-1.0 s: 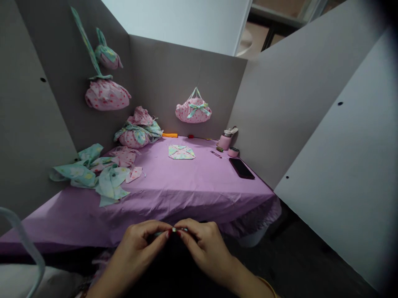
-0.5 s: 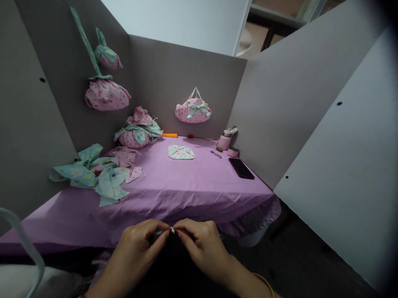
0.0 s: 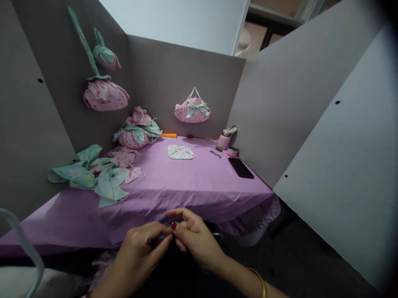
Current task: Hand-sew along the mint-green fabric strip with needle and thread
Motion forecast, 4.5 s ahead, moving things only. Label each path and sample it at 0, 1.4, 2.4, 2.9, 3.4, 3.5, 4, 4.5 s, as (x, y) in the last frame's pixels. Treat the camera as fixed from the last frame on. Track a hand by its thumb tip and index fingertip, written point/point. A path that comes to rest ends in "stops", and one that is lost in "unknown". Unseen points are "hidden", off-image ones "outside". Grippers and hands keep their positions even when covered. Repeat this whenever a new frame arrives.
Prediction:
mint-green fabric strip: (168, 234) (180, 225) (173, 225) (162, 219) (174, 222) (172, 225) stops
sewing needle with thread: (171, 225) (224, 189) hidden hidden hidden (176, 222) (179, 221) (175, 225)
left hand: (169, 235)/(176, 241) (169, 229)/(176, 232) (164, 225)/(169, 227) (152, 220)/(157, 220) (164, 223)/(168, 225) (167, 226)/(173, 227) (169, 228)/(174, 231) (170, 227)/(175, 228)
right hand: (171, 223)/(165, 217) (223, 184)/(224, 190) unknown

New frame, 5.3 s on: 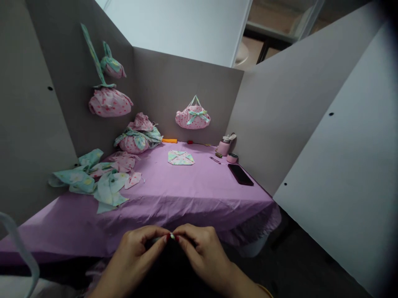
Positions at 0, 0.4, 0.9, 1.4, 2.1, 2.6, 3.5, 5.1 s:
mint-green fabric strip: (172, 236) (168, 234) (174, 234) (178, 237) (176, 233) (173, 230) (170, 227) (155, 221)
sewing needle with thread: (175, 235) (170, 234) (173, 225) (197, 202) (295, 169) (259, 191) (194, 230) (306, 174)
left hand: (168, 236)/(177, 235) (168, 238)/(171, 244) (167, 237)/(177, 239) (169, 237)/(178, 240) (167, 231)/(173, 237) (167, 230)/(170, 235) (160, 224)/(163, 230) (151, 215)/(154, 215)
right hand: (179, 239)/(166, 236) (176, 236)/(166, 238) (175, 222)/(170, 226) (196, 198)/(197, 205) (315, 168)/(323, 172) unknown

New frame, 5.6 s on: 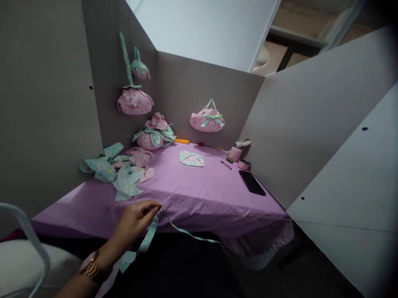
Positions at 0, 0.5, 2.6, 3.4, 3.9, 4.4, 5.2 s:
mint-green fabric strip: (166, 213) (171, 216) (172, 214) (179, 229) (180, 230) (182, 235) (182, 233)
left hand: (159, 208)/(163, 209) (166, 211)/(170, 214) (166, 210)/(168, 211) (176, 228)/(179, 232) (177, 233)/(180, 240) stops

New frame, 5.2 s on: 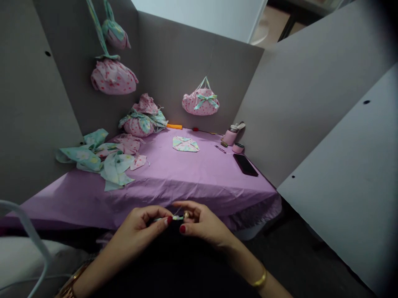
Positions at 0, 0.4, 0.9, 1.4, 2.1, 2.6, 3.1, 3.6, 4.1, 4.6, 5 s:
mint-green fabric strip: (177, 218) (177, 220) (179, 223) (176, 220) (178, 221) (179, 219) (178, 222) stops
sewing needle with thread: (178, 210) (193, 208) (187, 201) (175, 212) (185, 209) (188, 211) (180, 218) (181, 219) (181, 220) (182, 216) (194, 206)
left hand: (173, 218)/(174, 226) (173, 220)/(173, 229) (176, 226)/(177, 235) (174, 223)/(175, 230) (177, 222)/(178, 228) (177, 219)/(178, 227) (177, 222)/(180, 224) (177, 224)/(181, 219) (179, 227)/(178, 233) stops
right hand: (180, 229)/(176, 210) (196, 203)/(195, 213) (189, 198)/(189, 199) (176, 215)/(177, 220) (188, 209)/(188, 212) (186, 212)/(189, 218) (184, 217)/(180, 223) (183, 218)/(183, 227) (184, 219)/(184, 228) (184, 213)/(185, 220) (195, 202)/(195, 210)

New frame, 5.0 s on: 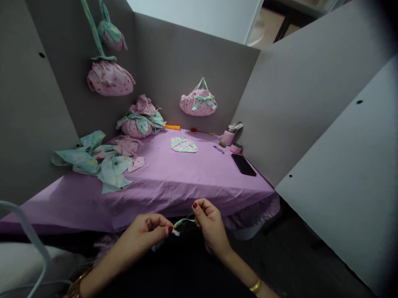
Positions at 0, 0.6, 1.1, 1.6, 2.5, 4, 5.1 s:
mint-green fabric strip: (177, 226) (176, 226) (178, 226) (177, 228) (175, 229) (177, 220) (169, 225)
sewing needle with thread: (192, 207) (179, 219) (185, 213) (180, 218) (177, 217) (178, 215) (176, 221)
left hand: (176, 228)/(174, 234) (173, 227)/(172, 235) (174, 229)/(173, 237) (178, 227)/(180, 226) (178, 225)/(180, 230) (176, 220)/(177, 226) (171, 209)/(159, 228)
right hand: (193, 203)/(193, 210) (184, 220)/(180, 224) (190, 213)/(185, 216) (183, 215)/(182, 220) (180, 215)/(178, 221) (179, 213)/(178, 218) (179, 224)/(180, 227)

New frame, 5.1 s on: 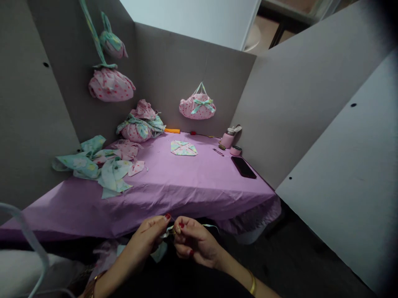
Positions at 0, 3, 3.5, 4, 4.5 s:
mint-green fabric strip: (169, 230) (163, 208) (169, 213) (169, 210) (170, 213)
sewing needle with thread: (177, 225) hidden (171, 210) (163, 242) (176, 213)
left hand: (172, 214)/(160, 233) (153, 204)/(157, 208) (162, 215)/(168, 217) (160, 210)/(166, 211) (168, 216)/(174, 213)

